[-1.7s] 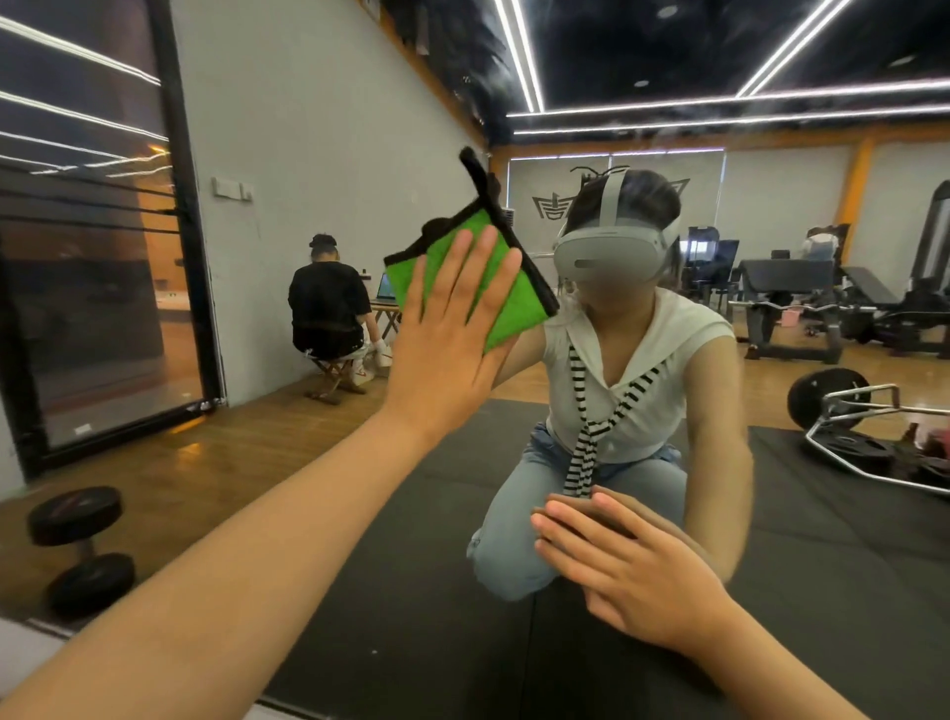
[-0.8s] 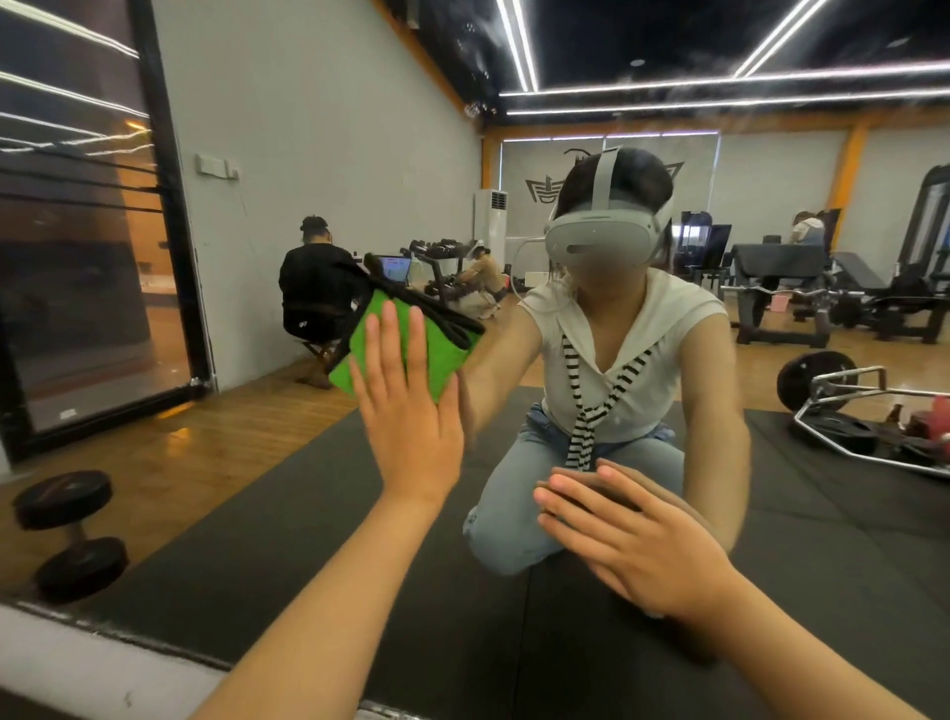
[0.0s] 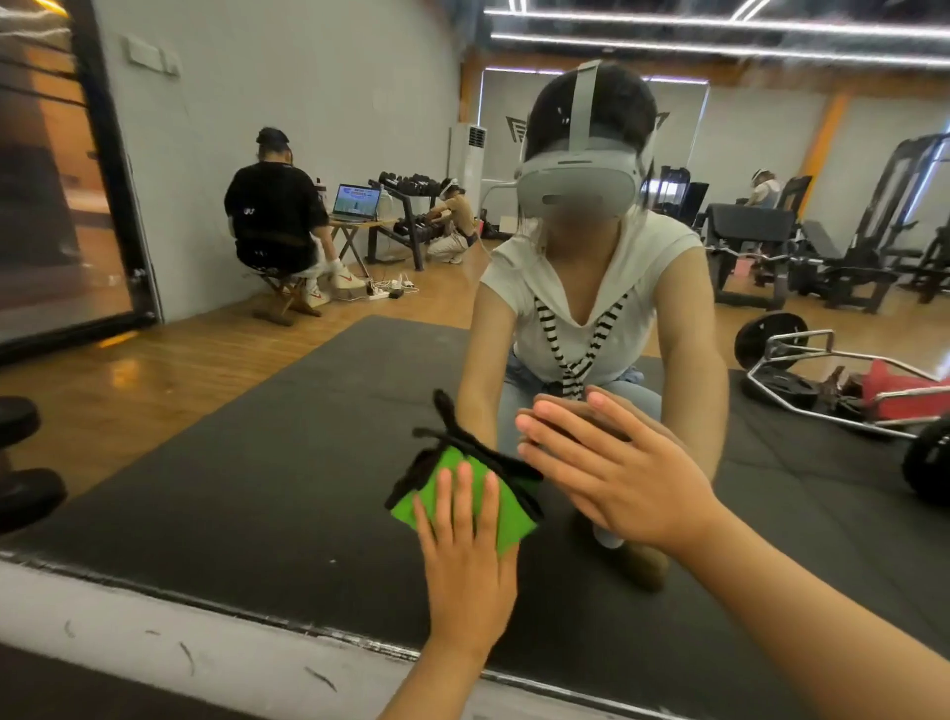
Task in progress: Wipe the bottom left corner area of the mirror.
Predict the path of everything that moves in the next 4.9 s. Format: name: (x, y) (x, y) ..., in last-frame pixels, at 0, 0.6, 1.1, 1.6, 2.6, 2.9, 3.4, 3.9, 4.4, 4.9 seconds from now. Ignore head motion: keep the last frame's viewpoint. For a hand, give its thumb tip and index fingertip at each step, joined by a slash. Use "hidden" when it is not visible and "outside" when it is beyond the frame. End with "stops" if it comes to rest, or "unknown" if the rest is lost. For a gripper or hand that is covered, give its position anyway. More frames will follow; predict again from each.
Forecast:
green cleaning cloth with black trim: (465, 496) (437, 535) (448, 569) (456, 596) (343, 589) (367, 596) (324, 567) (340, 504) (419, 451) (434, 406)
left hand: (510, 520)/(475, 460) (469, 549)/(421, 509) (479, 569)/(424, 542) (489, 595)/(427, 576) (358, 578)/(306, 578) (394, 587)/(329, 578) (337, 553)/(281, 553) (376, 482)/(312, 464) (470, 459)/(420, 407) (476, 444)/(463, 373)

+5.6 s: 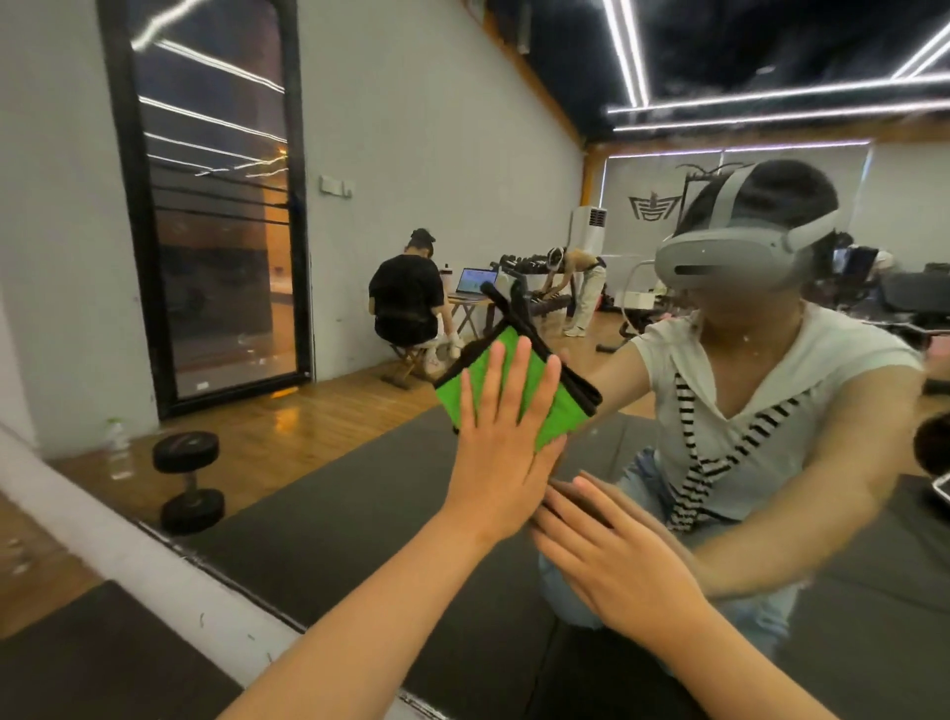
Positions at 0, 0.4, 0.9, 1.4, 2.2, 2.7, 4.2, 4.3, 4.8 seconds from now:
green cleaning cloth with black trim: (515, 386) (481, 321) (521, 314) (520, 227) (492, 295) (489, 301) (428, 316) (423, 285) (404, 348)
left hand: (557, 421)/(541, 352) (522, 335)/(481, 266) (564, 343)/(532, 268) (557, 241)/(529, 160) (516, 300)/(490, 237) (470, 332)/(426, 273) (398, 490)/(363, 439) (398, 490)/(365, 442) (371, 507)/(315, 474)
right hand: (567, 556)/(530, 505) (566, 566)/(524, 507) (556, 559)/(534, 504) (585, 494)/(558, 431) (548, 406)/(539, 378) (474, 314)/(470, 282) (415, 360)/(398, 296) (403, 325)/(396, 261) (382, 389)/(378, 328)

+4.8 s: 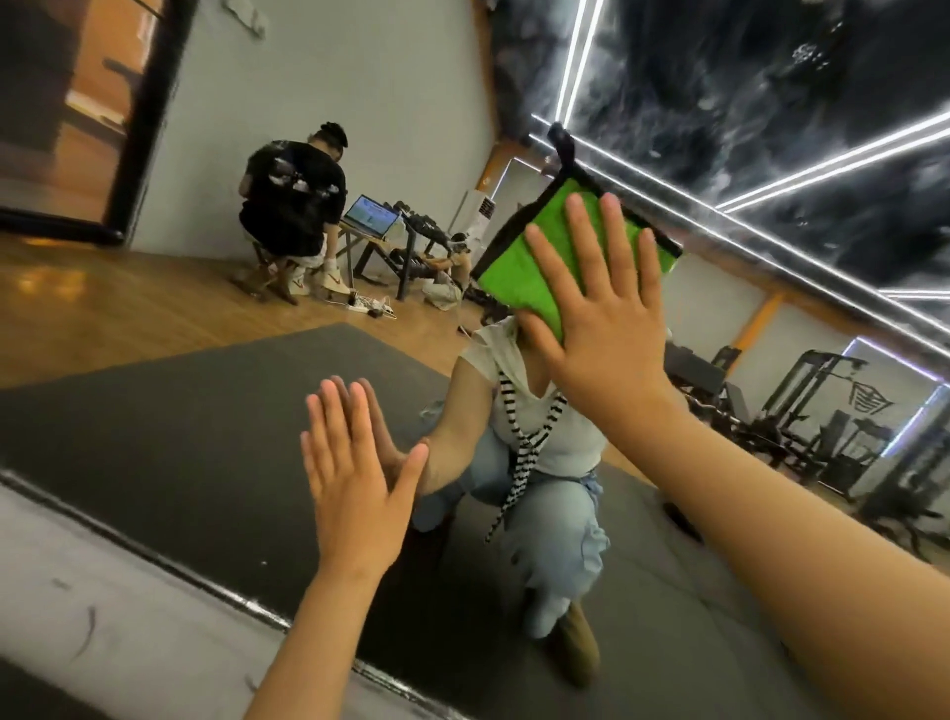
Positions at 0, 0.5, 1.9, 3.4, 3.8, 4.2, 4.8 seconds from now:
green cleaning cloth with black trim: (576, 258) (582, 232) (473, 418) (404, 631) (377, 614) (344, 617) (405, 464)
left hand: (421, 441)/(344, 379) (395, 457)/(344, 385) (363, 519)/(345, 446) (314, 515)/(263, 455) (297, 481)/(202, 449) (249, 483)/(199, 450) (257, 480)/(176, 448)
right hand: (517, 298)/(537, 219) (530, 268)/(533, 199) (437, 461)/(440, 391) (413, 676)/(376, 616) (396, 660)/(347, 595) (351, 657)/(299, 617) (399, 497)/(373, 439)

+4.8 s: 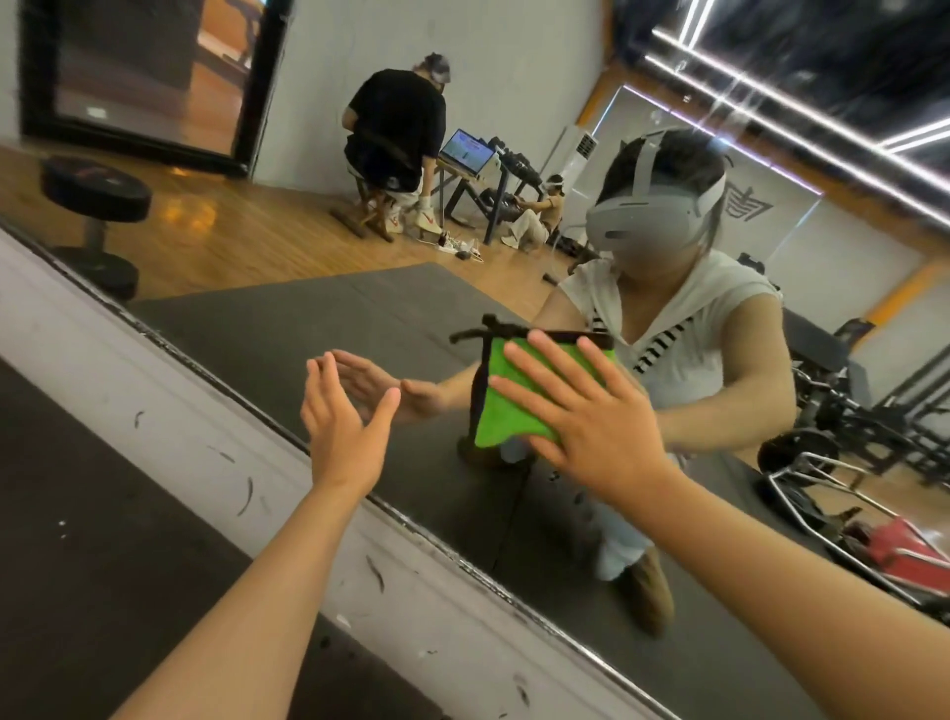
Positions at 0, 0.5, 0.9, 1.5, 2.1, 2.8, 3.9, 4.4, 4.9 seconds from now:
green cleaning cloth with black trim: (534, 386) (628, 219) (733, 105) (695, 53) (602, 177) outside (488, 320) (482, 439) (448, 450)
left hand: (392, 386)/(324, 349) (404, 382)/(332, 359) (434, 378)/(364, 360) (435, 376)/(367, 357) (417, 367)/(358, 353) (420, 359)/(346, 349) (378, 383)/(344, 340) (344, 382)/(320, 345) (352, 396)/(324, 348)
right hand: (526, 417)/(504, 358) (600, 266)/(599, 190) (692, 156)/(695, 73) (646, 114)/(655, 23) (582, 211)/(561, 150) outside (482, 367)/(452, 300) (506, 476)/(458, 426) (461, 481)/(423, 439)

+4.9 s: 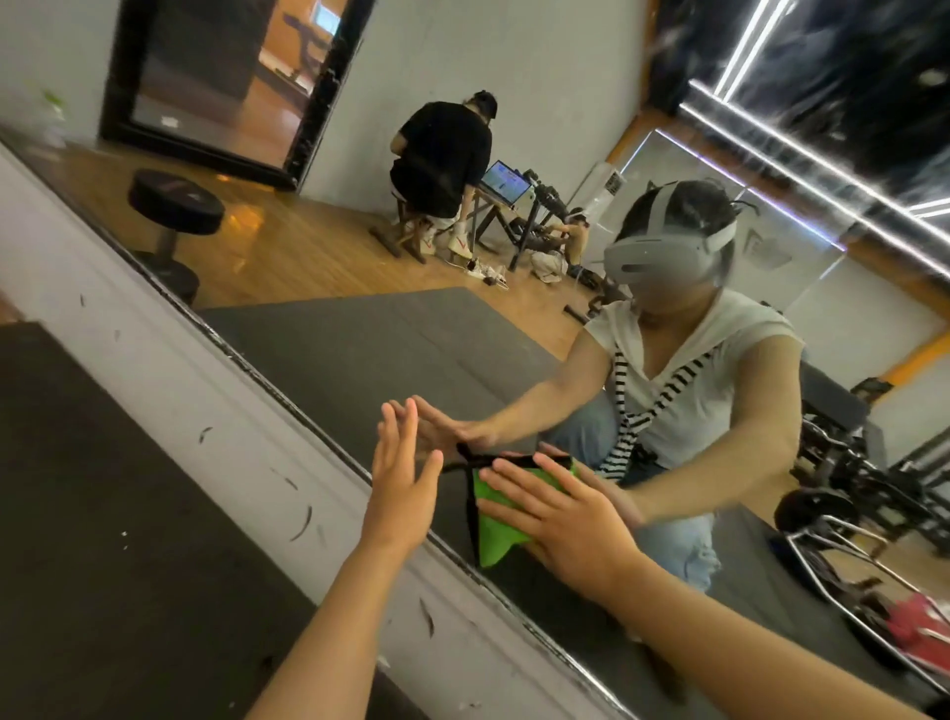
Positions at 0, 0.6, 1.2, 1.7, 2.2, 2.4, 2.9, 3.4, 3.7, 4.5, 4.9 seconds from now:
green cleaning cloth with black trim: (520, 505) (464, 492) (454, 515) (438, 522) (484, 521) (497, 467) (633, 293) (663, 202) (705, 182) (698, 129) (774, 58)
left hand: (435, 444)/(411, 393) (423, 444)/(409, 400) (408, 428)/(409, 399) (448, 396)/(409, 359) (431, 390)/(405, 361) (448, 362)/(395, 332) (491, 296)/(407, 285) (478, 292)/(406, 293) (478, 286)/(402, 293) (482, 281)/(403, 284) (485, 287)/(406, 290)
right hand: (531, 538)/(496, 491) (458, 524)/(432, 473) (449, 539)/(412, 495) (464, 554)/(445, 533) (469, 487)/(437, 467) (504, 503)/(464, 476) (628, 325)/(625, 246) (636, 243)/(663, 153) (680, 217)/(687, 126) (665, 177)/(699, 66) (725, 108)/outside

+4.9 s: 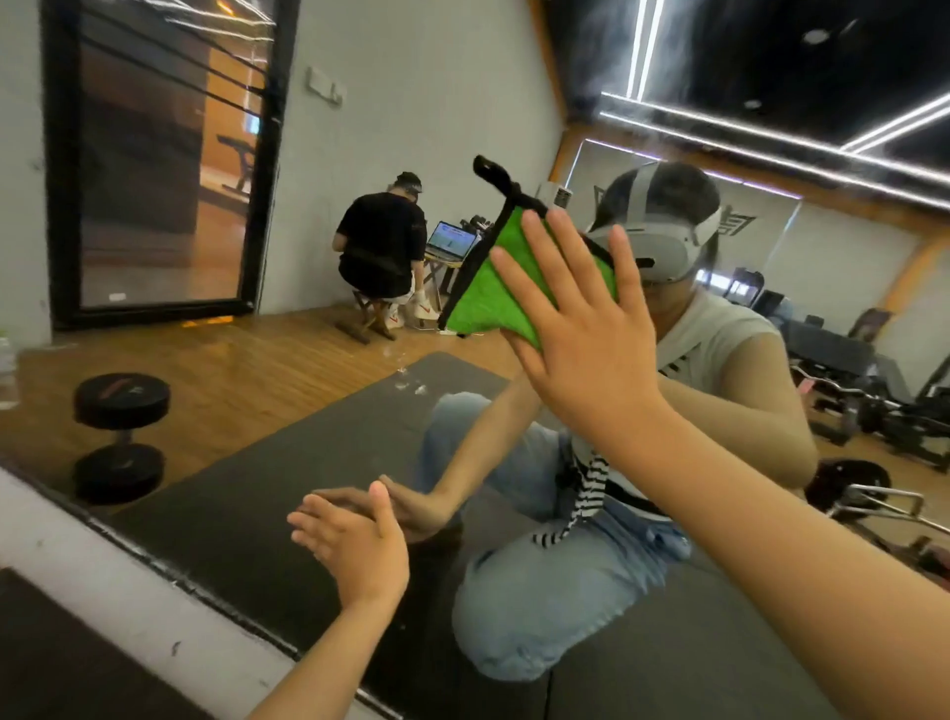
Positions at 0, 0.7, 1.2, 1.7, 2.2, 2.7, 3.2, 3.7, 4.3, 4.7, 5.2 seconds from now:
green cleaning cloth with black trim: (527, 278) (578, 227) (530, 240) (436, 404) (476, 412) (458, 410) (427, 417) (375, 349) (406, 361) (404, 399) (390, 375)
left hand: (371, 482)/(305, 497) (375, 479)/(305, 491) (373, 491)/(311, 490) (346, 482)/(289, 454) (343, 492)/(297, 457) (321, 482)/(297, 454) (326, 473)/(297, 462) (325, 483)/(301, 456) (334, 477)/(305, 458) (331, 473)/(299, 457) (332, 481)/(300, 460)
right hand: (506, 318)/(504, 236) (553, 264)/(576, 178) (499, 283)/(515, 198) (438, 436)/(412, 371) (464, 439)/(444, 374) (450, 438)/(427, 375) (402, 451)/(411, 377) (366, 362)/(354, 304) (418, 377)/(376, 321) (416, 424)/(368, 371) (402, 398)/(357, 347)

